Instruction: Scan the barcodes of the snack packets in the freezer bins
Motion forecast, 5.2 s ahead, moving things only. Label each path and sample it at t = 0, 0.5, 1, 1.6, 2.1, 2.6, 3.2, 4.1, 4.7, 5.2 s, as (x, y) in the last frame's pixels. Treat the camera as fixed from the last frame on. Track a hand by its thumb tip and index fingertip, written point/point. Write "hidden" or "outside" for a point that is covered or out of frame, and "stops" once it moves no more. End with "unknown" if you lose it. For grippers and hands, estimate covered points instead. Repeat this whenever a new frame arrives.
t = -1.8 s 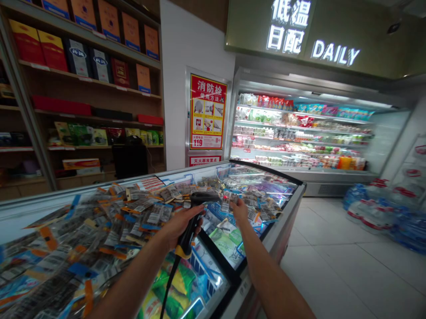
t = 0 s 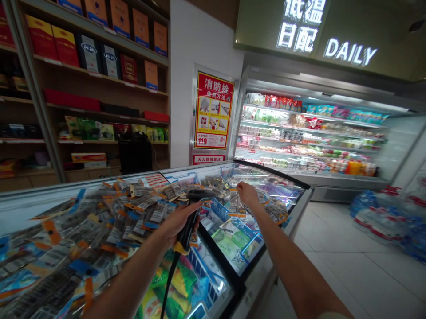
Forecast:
orange-edged snack packet: (236, 204) (223, 221) (236, 201) (235, 203) (244, 204) (252, 199) hidden hidden hidden hidden
clear snack packet with barcode: hidden hidden hidden hidden hidden hidden (218, 195) (233, 214) (232, 211) (235, 211)
left hand: (203, 202)/(200, 214) (207, 205)/(205, 217) (209, 207)/(207, 218) (212, 207)/(209, 216) (208, 204)/(204, 215) (203, 202)/(199, 213) (200, 200)/(198, 211) (202, 202)/(199, 216) (204, 204)/(202, 215) (207, 206)/(203, 218)
right hand: (238, 189)/(235, 189) (222, 219)/(231, 219) (240, 203)/(240, 197) (239, 205)/(238, 199) (247, 203)/(246, 199) (243, 206)/(245, 197) (224, 202)/(219, 199) (239, 214)/(229, 208) (229, 210)/(232, 201) (231, 211)/(237, 209)

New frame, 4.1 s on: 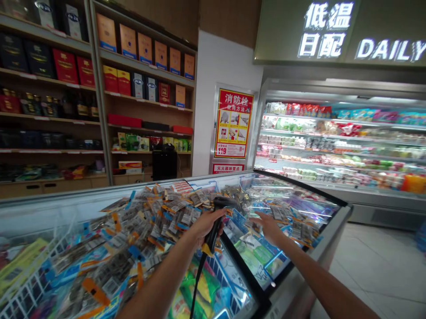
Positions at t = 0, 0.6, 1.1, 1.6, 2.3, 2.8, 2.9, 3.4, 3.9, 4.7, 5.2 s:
black and yellow barcode scanner: (216, 223) (217, 225) (219, 225) (221, 227) (222, 226) (218, 226) (214, 225) (206, 218) (205, 217) (218, 227) (218, 225)
clear snack packet with barcode: (255, 224) (253, 221) (257, 221) (263, 208) (261, 210) (265, 213) (265, 216) hidden hidden hidden hidden
orange-edged snack packet: hidden hidden hidden hidden hidden hidden hidden (230, 205) (229, 209) (254, 209) (254, 208)
left hand: (226, 208)/(223, 221) (229, 210)/(226, 220) (232, 212)/(228, 223) (234, 213)/(233, 222) (233, 212)/(234, 222) (230, 210)/(228, 222) (226, 209)/(222, 221) (218, 204)/(215, 216) (217, 202)/(215, 214) (234, 213)/(230, 224) (232, 211)/(230, 222)
right hand: (261, 225)/(250, 217) (250, 220)/(254, 211) (253, 221)/(259, 219) (260, 213)/(260, 207) (260, 215)/(260, 211) (260, 217)/(262, 211) (264, 217)/(267, 212) (237, 202)/(237, 204) (237, 214)/(235, 206) (255, 216)/(253, 209) (256, 215)/(254, 208)

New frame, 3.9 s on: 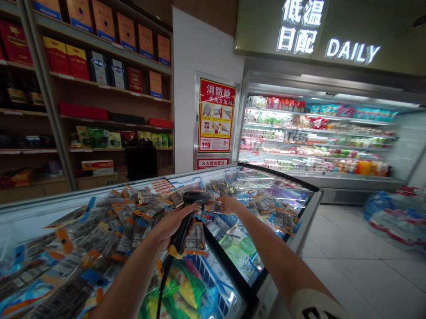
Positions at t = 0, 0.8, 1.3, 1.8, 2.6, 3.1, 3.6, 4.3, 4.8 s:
black and yellow barcode scanner: (185, 221) (200, 232) (200, 229) (202, 228) (185, 221) (187, 223) (190, 224) (202, 230) (203, 229)
orange-edged snack packet: (214, 206) (239, 204) (240, 203) (240, 204) hidden hidden hidden hidden hidden
clear snack packet with barcode: hidden hidden hidden hidden (216, 199) (223, 214) (231, 227) (236, 213) (239, 204)
left hand: (199, 203)/(196, 216) (217, 213)/(213, 225) (215, 211)/(214, 223) (216, 210)/(216, 221) (199, 204)/(196, 221) unknown
right hand: (222, 211)/(219, 203) (240, 211)/(238, 204) (241, 210)/(240, 203) (242, 210)/(241, 203) (225, 203)/(219, 195) (230, 216)/(223, 213) (230, 217)/(232, 213) unknown

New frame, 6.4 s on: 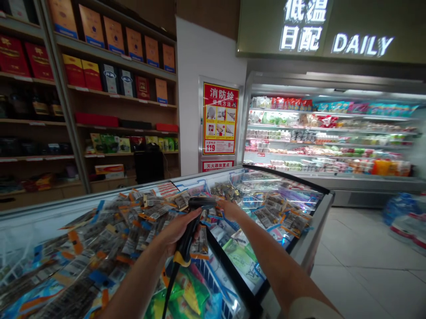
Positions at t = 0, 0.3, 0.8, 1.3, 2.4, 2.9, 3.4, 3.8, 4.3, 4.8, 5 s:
black and yellow barcode scanner: (190, 228) (190, 228) (196, 232) (202, 234) (186, 226) (188, 228) (198, 232) stops
orange-edged snack packet: (215, 211) (228, 219) (236, 215) (240, 205) hidden hidden hidden hidden hidden hidden hidden
orange-edged snack packet: hidden hidden hidden hidden (215, 209) (220, 214) (240, 205) (239, 207) (240, 205) stops
left hand: (202, 208)/(202, 221) (204, 208)/(203, 221) (212, 213)/(208, 226) (217, 216)/(215, 228) (201, 208)/(197, 224) (205, 209)/(201, 220) (212, 213)/(212, 224) (214, 215)/(212, 227) (215, 212)/(215, 224) (213, 211)/(214, 222) (212, 209)/(214, 220)
right hand: (224, 212)/(214, 201) (234, 218)/(228, 214) (239, 216)/(237, 213) (244, 208)/(244, 205) (226, 206)/(220, 200) (218, 218)/(222, 209) (237, 211)/(239, 206) stops

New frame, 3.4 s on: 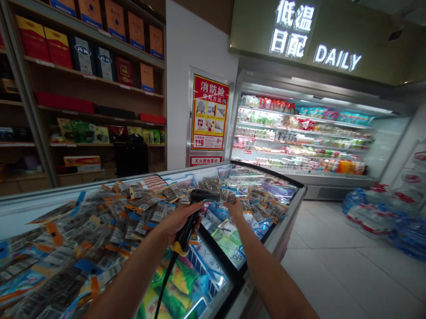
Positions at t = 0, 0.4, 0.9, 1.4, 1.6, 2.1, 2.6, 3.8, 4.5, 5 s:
black and yellow barcode scanner: (190, 220) (191, 219) (193, 220) (193, 219) (193, 217) (193, 215) (220, 214) (217, 212) (228, 216) (248, 215)
orange-edged snack packet: (228, 198) (227, 199) (228, 197) (228, 197) (229, 196) (236, 199) hidden hidden hidden hidden
clear packet of dark snacks: hidden hidden hidden hidden hidden hidden (192, 198) (201, 186) (210, 188) (227, 193)
left hand: (204, 202)/(203, 213) (205, 204)/(203, 214) (206, 201)/(207, 212) (205, 200)/(205, 211) (204, 198)/(206, 208) (203, 197)/(203, 207) (231, 217)/(225, 207) (199, 190)/(196, 186) (208, 197)/(207, 191) (228, 198)/(225, 189)
right hand: (225, 203)/(227, 198) (225, 203)/(226, 198) (226, 203)/(227, 198) (227, 203)/(228, 198) (228, 203)/(229, 198) (235, 203)/(237, 192) (229, 207)/(220, 206) (221, 201)/(216, 207) (234, 203)/(226, 205) (254, 205)/(250, 207)

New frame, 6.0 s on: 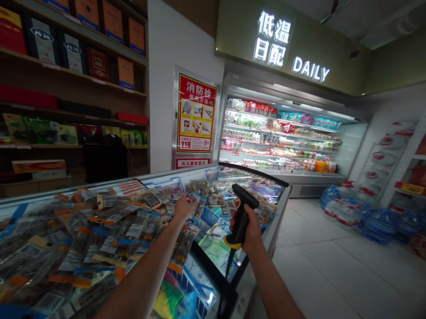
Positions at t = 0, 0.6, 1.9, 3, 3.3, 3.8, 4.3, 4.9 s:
black and yellow barcode scanner: (241, 217) (232, 234) (230, 231) (258, 218) (252, 224) (243, 232) (240, 233) (239, 233)
clear packet of dark snacks: (194, 205) (198, 200) (198, 198) (212, 198) hidden hidden hidden hidden
orange-edged packet of dark snacks: (182, 247) (182, 247) (182, 247) (182, 247) (182, 247) (191, 266) (192, 225) (204, 214)
left hand: (196, 205)/(192, 197) (199, 202)/(197, 195) (198, 202)/(196, 194) (211, 201)/(212, 196) unknown
right hand: (247, 205)/(239, 204) (236, 217)/(225, 219) (230, 211)/(223, 218) (258, 202)/(254, 208) (250, 207)/(246, 212) (241, 214)/(237, 221) (239, 214)/(232, 218) (239, 214)/(232, 218)

